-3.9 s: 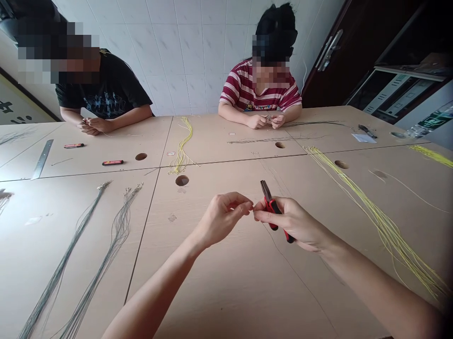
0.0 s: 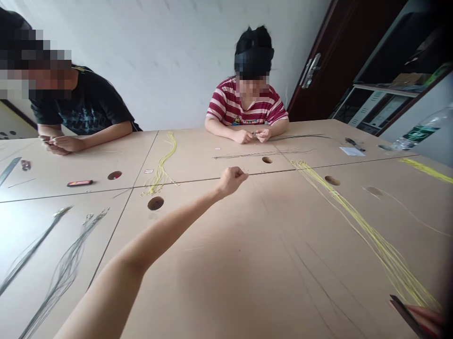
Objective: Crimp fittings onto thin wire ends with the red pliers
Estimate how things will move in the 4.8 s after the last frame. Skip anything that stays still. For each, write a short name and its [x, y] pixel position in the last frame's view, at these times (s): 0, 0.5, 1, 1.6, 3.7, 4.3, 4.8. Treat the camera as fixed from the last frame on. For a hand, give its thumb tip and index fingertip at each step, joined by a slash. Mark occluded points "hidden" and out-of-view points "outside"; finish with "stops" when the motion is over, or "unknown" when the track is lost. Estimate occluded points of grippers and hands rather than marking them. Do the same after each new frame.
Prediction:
red and black pliers: hidden hidden [251, 235] [160, 224] hidden [123, 209] [129, 200]
left hand: [248, 175]/[244, 181] [89, 244]/[86, 250] [111, 226]/[96, 217] [125, 226]/[122, 214] [109, 233]/[115, 220] [105, 232]/[90, 218] [117, 228]/[95, 223]

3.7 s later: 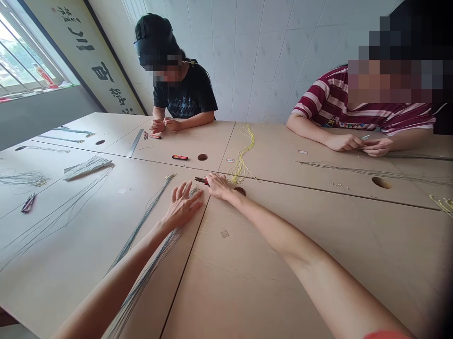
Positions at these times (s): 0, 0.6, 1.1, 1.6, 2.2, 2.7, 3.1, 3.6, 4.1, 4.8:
red and black pliers: hidden [212, 186] [219, 180] [258, 143] outside [435, 162] [387, 192] [397, 198] [388, 198] [381, 208]
thin gray wire: hidden hidden hidden hidden hidden [311, 226] [314, 221] [336, 236] [334, 244] [333, 241]
left hand: [200, 202]/[202, 193] [197, 200]/[187, 185] [205, 200]/[189, 190] [204, 200]/[188, 189] [204, 199]/[188, 188] [205, 198]/[188, 182] [250, 175]/[252, 171] [368, 199]/[357, 200] [363, 193]/[349, 210] [329, 202]/[332, 214]

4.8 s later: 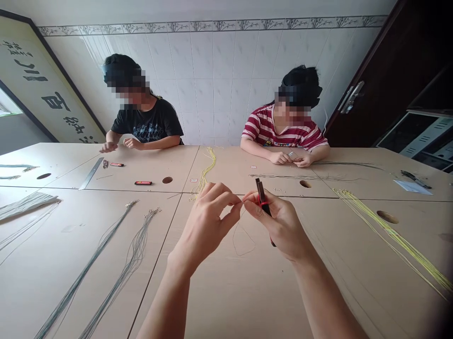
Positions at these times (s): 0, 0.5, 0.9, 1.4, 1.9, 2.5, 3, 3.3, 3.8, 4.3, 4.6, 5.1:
red and black pliers: [264, 202] [262, 205] [268, 204] [274, 208] [261, 212] [259, 213] [259, 212] [264, 213] [258, 213] [261, 213] [262, 212] [261, 215]
thin gray wire: [242, 231] [242, 230] [248, 231] [247, 229] [253, 235] [252, 236] [252, 236] [250, 233] [254, 236] [256, 236] stops
left hand: [238, 204]/[241, 212] [236, 201]/[239, 209] [237, 207]/[236, 215] [234, 199]/[232, 210] [239, 202]/[235, 213] [238, 203]/[236, 214] [239, 202]/[237, 213] [236, 202]/[232, 212] [240, 204]/[236, 214] [237, 199]/[234, 209] [239, 212]/[243, 207] [240, 209]/[239, 217]
right hand: [246, 200]/[248, 209] [245, 206]/[249, 214] [251, 202]/[253, 210] [258, 205]/[259, 210] [251, 209]/[252, 216] [251, 211]/[255, 219] [251, 209]/[254, 216] [254, 210]/[255, 212] [252, 211]/[252, 215] [249, 210]/[252, 214] [250, 210]/[253, 214] [247, 214]/[251, 221]

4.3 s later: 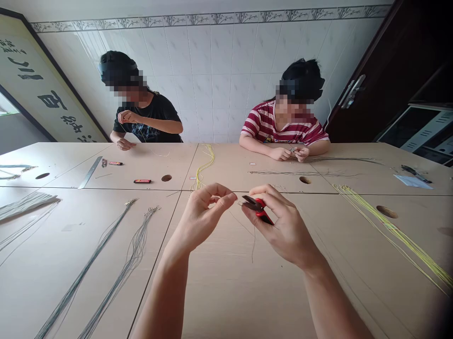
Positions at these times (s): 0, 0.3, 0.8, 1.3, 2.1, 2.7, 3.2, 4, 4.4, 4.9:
red and black pliers: [259, 209] [260, 208] [259, 212] [266, 212] [265, 202] stops
thin gray wire: [254, 233] [256, 233] [256, 235] [256, 234] [253, 222] [255, 219] stops
left hand: [234, 195]/[232, 205] [237, 208]/[240, 204] [237, 205]/[237, 213] [243, 212]/[244, 220] [241, 203]/[237, 213] [240, 201]/[238, 212] stops
right hand: [247, 207]/[250, 211] [248, 206]/[251, 210] [244, 211]/[249, 217] [247, 214]/[250, 223] [246, 205]/[247, 208] [246, 203]/[250, 209] stops

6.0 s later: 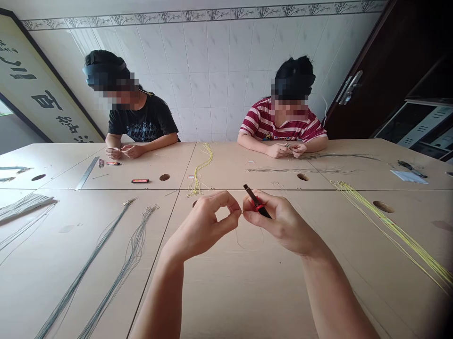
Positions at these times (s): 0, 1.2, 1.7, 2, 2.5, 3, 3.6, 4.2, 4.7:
red and black pliers: [258, 205] [259, 205] [273, 198] [270, 201] [267, 202] [266, 204] [267, 204] [269, 199] [265, 201]
thin gray wire: [253, 224] [250, 220] [246, 211] [249, 215] [251, 220] [248, 223] [248, 222] [247, 216] [248, 217]
left hand: [236, 213]/[236, 218] [236, 200]/[234, 208] [235, 201]/[234, 209] [238, 206]/[238, 212] [235, 213]/[241, 220] [238, 214]/[242, 222] [238, 212]/[244, 218] [238, 204]/[239, 211] [238, 206]/[240, 212]
right hand: [245, 210]/[251, 215] [241, 207]/[245, 214] [254, 199]/[255, 206] [252, 202]/[256, 212] [250, 206]/[257, 216] [248, 208]/[255, 219] [250, 206]/[257, 217] [252, 201]/[253, 208] [248, 202]/[255, 212]

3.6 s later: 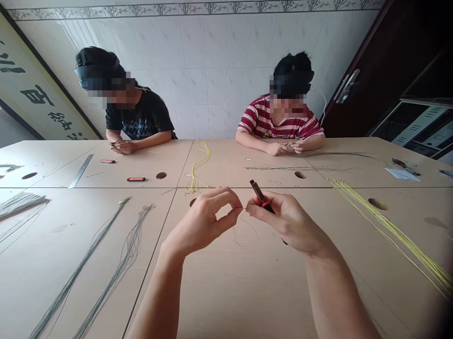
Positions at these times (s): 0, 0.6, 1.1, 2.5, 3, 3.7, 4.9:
thin gray wire: [245, 220] [245, 214] [245, 215] [246, 211] [246, 211] [240, 229] [226, 228]
left hand: [235, 210]/[241, 216] [235, 202]/[236, 209] [235, 204]/[237, 210] [241, 200]/[240, 208] [240, 196]/[242, 205] [245, 205]/[243, 215] [236, 197]/[233, 206]
right hand: [247, 204]/[254, 215] [249, 199]/[250, 206] [245, 200]/[252, 210] [249, 196]/[254, 206] [249, 197]/[254, 207] [245, 210]/[241, 211] [247, 201]/[248, 200]

